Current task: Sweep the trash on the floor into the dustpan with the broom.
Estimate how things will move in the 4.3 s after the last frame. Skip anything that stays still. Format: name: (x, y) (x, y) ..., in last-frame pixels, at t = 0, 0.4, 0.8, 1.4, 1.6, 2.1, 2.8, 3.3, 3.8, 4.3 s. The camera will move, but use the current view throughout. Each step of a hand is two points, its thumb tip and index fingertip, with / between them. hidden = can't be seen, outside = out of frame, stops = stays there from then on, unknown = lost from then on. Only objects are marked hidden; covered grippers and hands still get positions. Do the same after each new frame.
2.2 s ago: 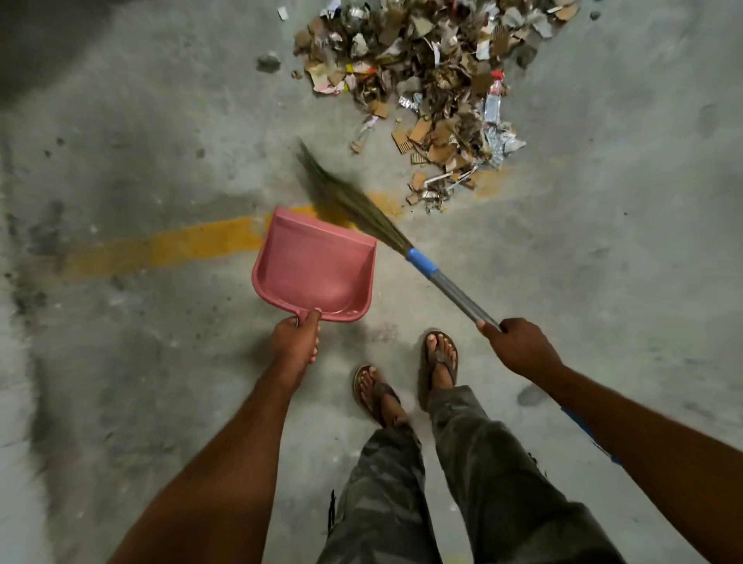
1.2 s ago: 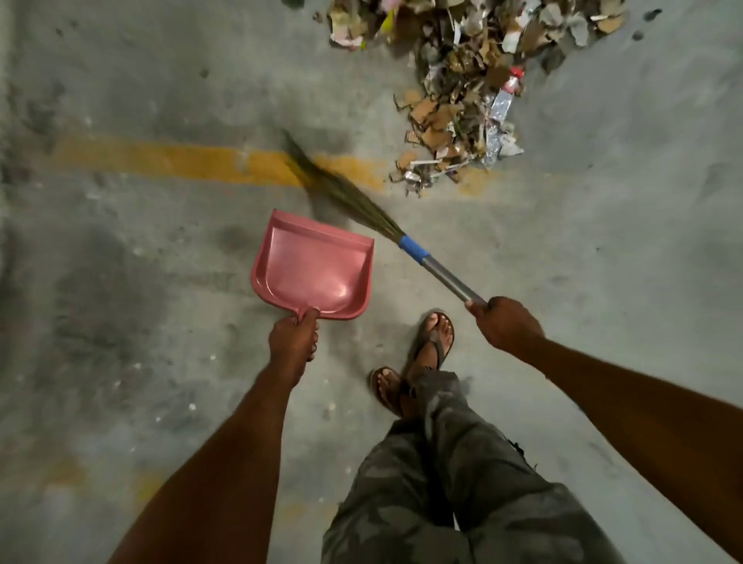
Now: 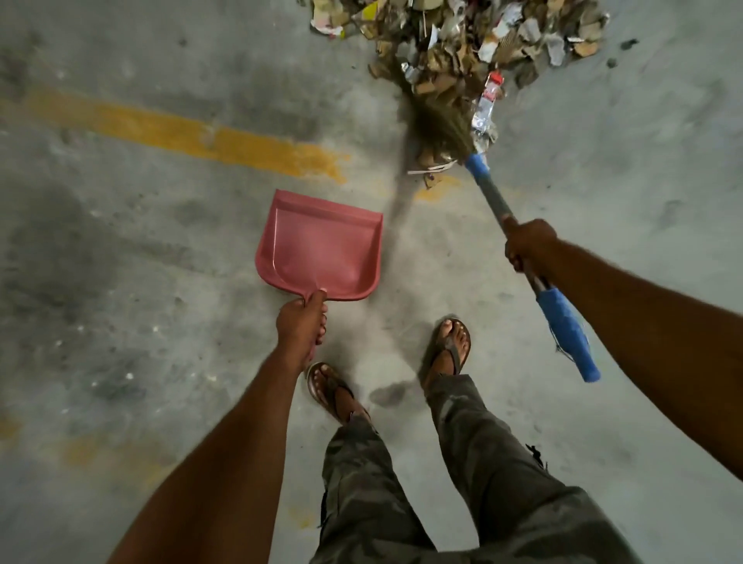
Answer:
pink plastic dustpan: (322, 248) (361, 198) (385, 220) (417, 160) (421, 179) (429, 138) (297, 154) (299, 55) (230, 25) outside
grass broom with blue and silver handle: (482, 174) (531, 118) (530, 248) (557, 138) (546, 234) (635, 84) (412, 128) outside outside outside
pile of cardboard and paper scraps: (459, 49) outside (499, 14) outside outside outside outside outside outside outside
left hand: (322, 290)/(328, 310) (361, 247)/(365, 270) (379, 263)/(382, 284) (410, 210)/(410, 233) (411, 226)/(410, 247) (417, 185)/(415, 209) (296, 202)/(296, 221) (300, 110)/(301, 133) (239, 78)/(243, 93) (253, 2)/(249, 28)
right hand: (499, 224)/(506, 256) (552, 177)/(556, 220) (575, 305)/(596, 332) (574, 199)/(582, 238) (592, 292)/(610, 325) (634, 146)/(636, 188) (451, 168)/(474, 195) (475, 68)/(483, 117) (359, 41)/(383, 72) (417, 19)/(415, 68)

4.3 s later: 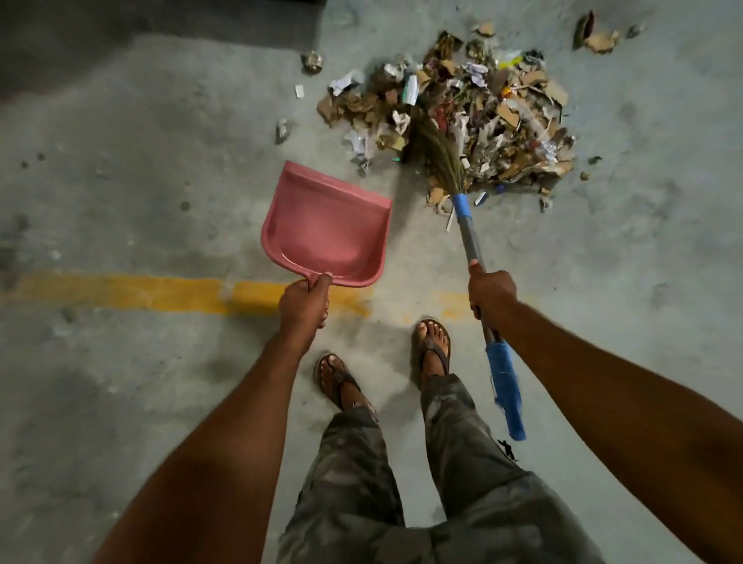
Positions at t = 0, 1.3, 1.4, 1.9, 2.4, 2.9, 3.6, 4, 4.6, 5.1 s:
pink plastic dustpan: (327, 227) (199, 169) (206, 153) (206, 87) (138, 76) (187, 63) (166, 83) (157, 55) (183, 18) (184, 37)
grass broom with blue and silver handle: (464, 215) (346, 174) (362, 169) (343, 149) (239, 92) (325, 101) (285, 106) (231, 47) (277, 27) (275, 81)
pile of cardboard and paper scraps: (470, 122) (409, 68) (415, 59) (385, 34) (364, 41) (426, 74) (461, 107) stops
left hand: (328, 273)/(328, 295) (193, 214)/(189, 233) (195, 192)/(190, 216) (181, 131)/(172, 151) (119, 109)/(112, 134) (163, 100)/(154, 118) (141, 118)/(133, 135) (134, 90)/(128, 107) (159, 55)/(154, 74) (159, 78)/(148, 95)
right hand: (473, 259)/(474, 292) (344, 217)/(347, 252) (360, 217)/(365, 256) (328, 215)/(322, 254) (248, 140)/(240, 161) (303, 151)/(284, 176) (273, 144)/(266, 174) (238, 95)/(226, 116) (287, 75)/(274, 91) (262, 139)/(256, 180)

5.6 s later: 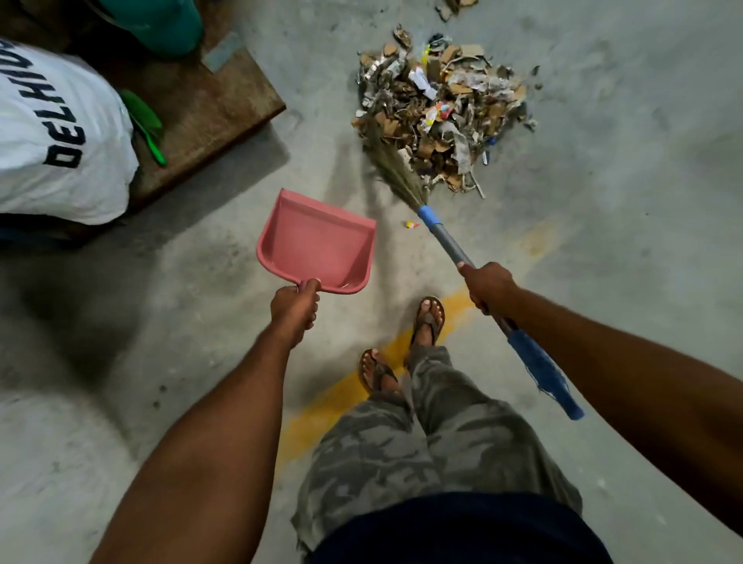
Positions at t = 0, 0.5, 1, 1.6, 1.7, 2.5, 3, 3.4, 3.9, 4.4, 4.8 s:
pink plastic dustpan: (318, 243) (379, 271) (460, 198) (487, 195) (493, 202) (534, 81) (518, 85) (449, 152) (450, 117) (484, 76) (496, 87)
grass broom with blue and silver handle: (432, 221) (493, 276) (556, 138) (584, 192) (582, 211) (618, 25) (621, 43) (508, 130) (528, 76) (584, 39) (621, 26)
pile of cardboard and paper scraps: (441, 110) (480, 115) (532, 68) (567, 66) (557, 70) (527, 5) outside (514, 6) outside outside outside
left hand: (319, 282)/(319, 300) (379, 310)/(383, 324) (463, 237)/(468, 252) (490, 237)/(495, 253) (493, 241)/(500, 257) (537, 121)/(542, 135) (525, 127)/(531, 142) (461, 185)/(469, 194) (455, 151)/(461, 165) (490, 119)/(498, 136) (503, 131)/(512, 149)
right hand: (460, 264)/(471, 293) (527, 301)/(544, 321) (586, 167)/(595, 181) (638, 224)/(662, 245) (636, 234)/(661, 251) (650, 54)/(667, 68) (663, 85)/(678, 114) (559, 149)/(582, 164) (556, 103)/(565, 127) (622, 80)/(632, 113) (658, 65)/(665, 98)

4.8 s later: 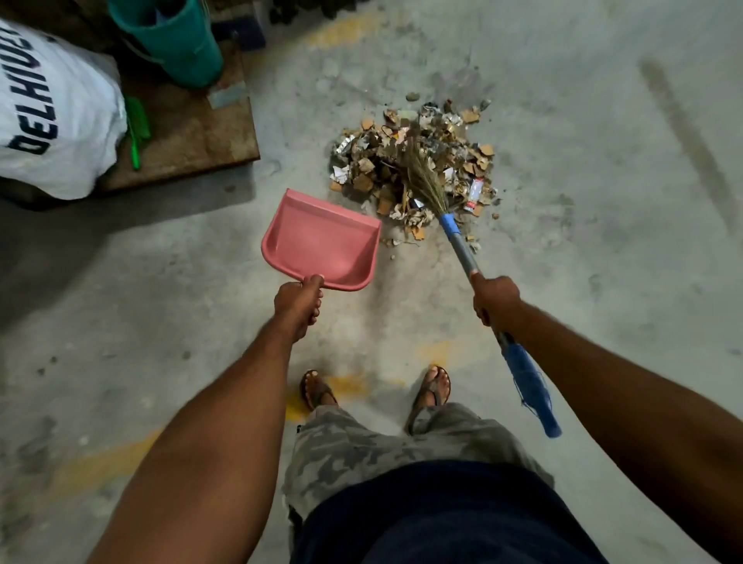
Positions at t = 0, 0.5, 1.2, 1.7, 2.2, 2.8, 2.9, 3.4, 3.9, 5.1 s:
pink plastic dustpan: (322, 241) (184, 278) (153, 254) (179, 215) (189, 217) (251, 231) (266, 228) (306, 235) (350, 199) (475, 180)
grass broom with blue and silver handle: (450, 228) (303, 251) (242, 213) (255, 227) (269, 244) (357, 241) (365, 255) (404, 266) (433, 253) (556, 234)
pile of cardboard and paper scraps: (412, 165) (417, 167) (417, 167) (417, 167) (307, 145) (344, 159) (351, 154) (380, 159) (384, 132) (468, 123)
left hand: (318, 278)/(319, 296) (183, 315)/(184, 333) (150, 289)/(150, 303) (168, 244)/(163, 258) (170, 244)/(161, 255) (230, 255)/(220, 266) (243, 253)/(234, 264) (281, 256)/(273, 267) (327, 222)/(316, 233) (454, 207)/(449, 217)
right hand: (471, 271)/(473, 300) (330, 297)/(334, 325) (242, 237)/(235, 249) (263, 252)/(263, 270) (270, 288)/(268, 311) (347, 283)/(357, 305) (352, 301)/(360, 325) (405, 300)/(416, 316) (426, 307)/(425, 338) (563, 290)/(565, 311)

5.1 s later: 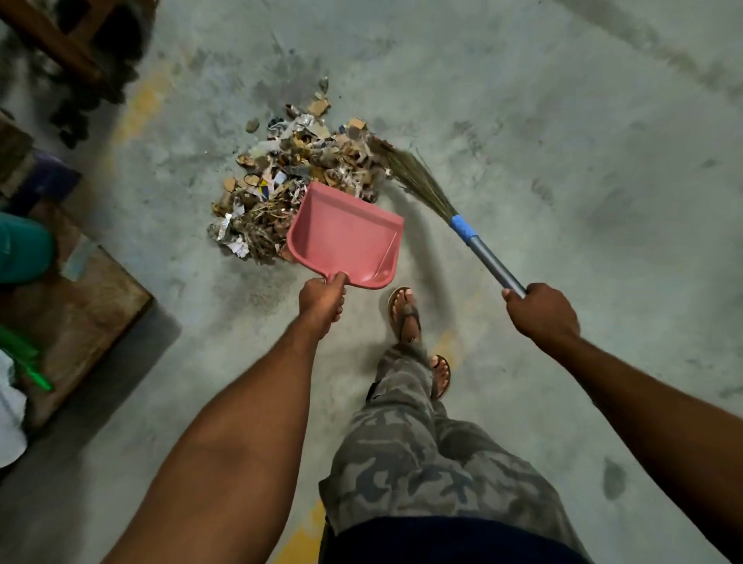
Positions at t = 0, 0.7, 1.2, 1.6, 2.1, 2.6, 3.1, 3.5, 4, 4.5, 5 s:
pink plastic dustpan: (345, 236) (350, 174) (405, 164) (448, 157) (479, 118) (460, 105) (527, 16) (503, 13) outside outside outside
grass broom with blue and silver handle: (464, 230) (452, 152) (509, 132) (537, 105) (624, 87) (503, 47) (628, 2) outside outside outside outside
pile of cardboard and paper scraps: (296, 180) (289, 150) (319, 140) (333, 144) (295, 182) stops
left hand: (344, 276)/(345, 293) (351, 212)/(351, 223) (409, 204)/(414, 215) (456, 197)/(464, 209) (480, 157)/(483, 170) (463, 140)/(465, 152) (524, 58)/(525, 70) (517, 43)/(523, 55) outside/(483, 11) outside outside
right hand: (507, 290)/(523, 307) (526, 193)/(545, 201) (602, 177)/(618, 170) (618, 145)/(633, 151) (648, 138)/(645, 150) (560, 79)/(552, 86) (641, 38)/(642, 52) outside outside outside outside

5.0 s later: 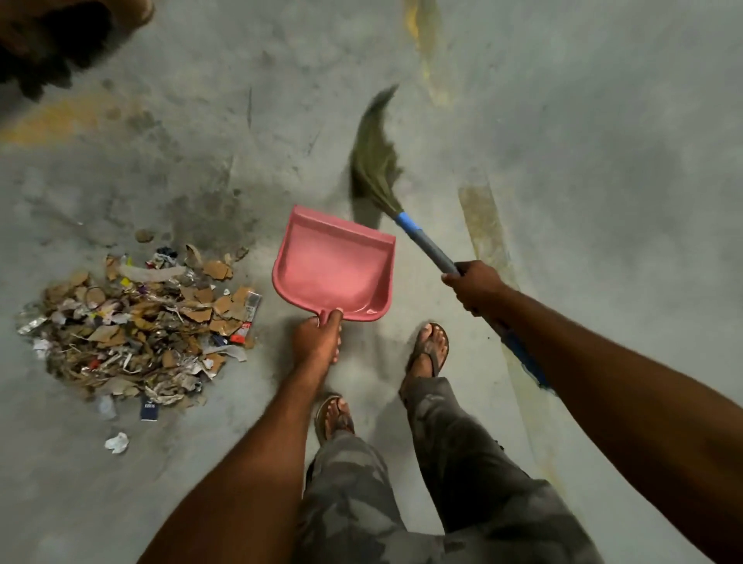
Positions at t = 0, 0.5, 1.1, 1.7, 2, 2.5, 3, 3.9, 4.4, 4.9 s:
pink plastic dustpan: (336, 266) (292, 193) (191, 158) (211, 88) (171, 55) (150, 100) (78, 131) outside outside outside
grass broom with blue and silver handle: (409, 224) (420, 109) (254, 76) outside outside (131, 41) (54, 42) outside outside outside
pile of cardboard and paper scraps: (142, 328) (142, 328) (142, 328) (142, 328) (142, 328) (142, 328) (142, 328) outside outside outside
left hand: (337, 310)/(341, 329) (306, 243)/(313, 263) (222, 196)/(235, 212) (247, 115)/(262, 121) (215, 76)/(233, 82) (189, 109)/(209, 109) (126, 126)/(142, 117) outside/(34, 155) outside outside
right hand: (446, 275)/(449, 281) (448, 179)/(453, 190) (340, 86)/(343, 93) outside outside (181, 12)/(190, 20) (103, 15)/(116, 20) outside outside outside

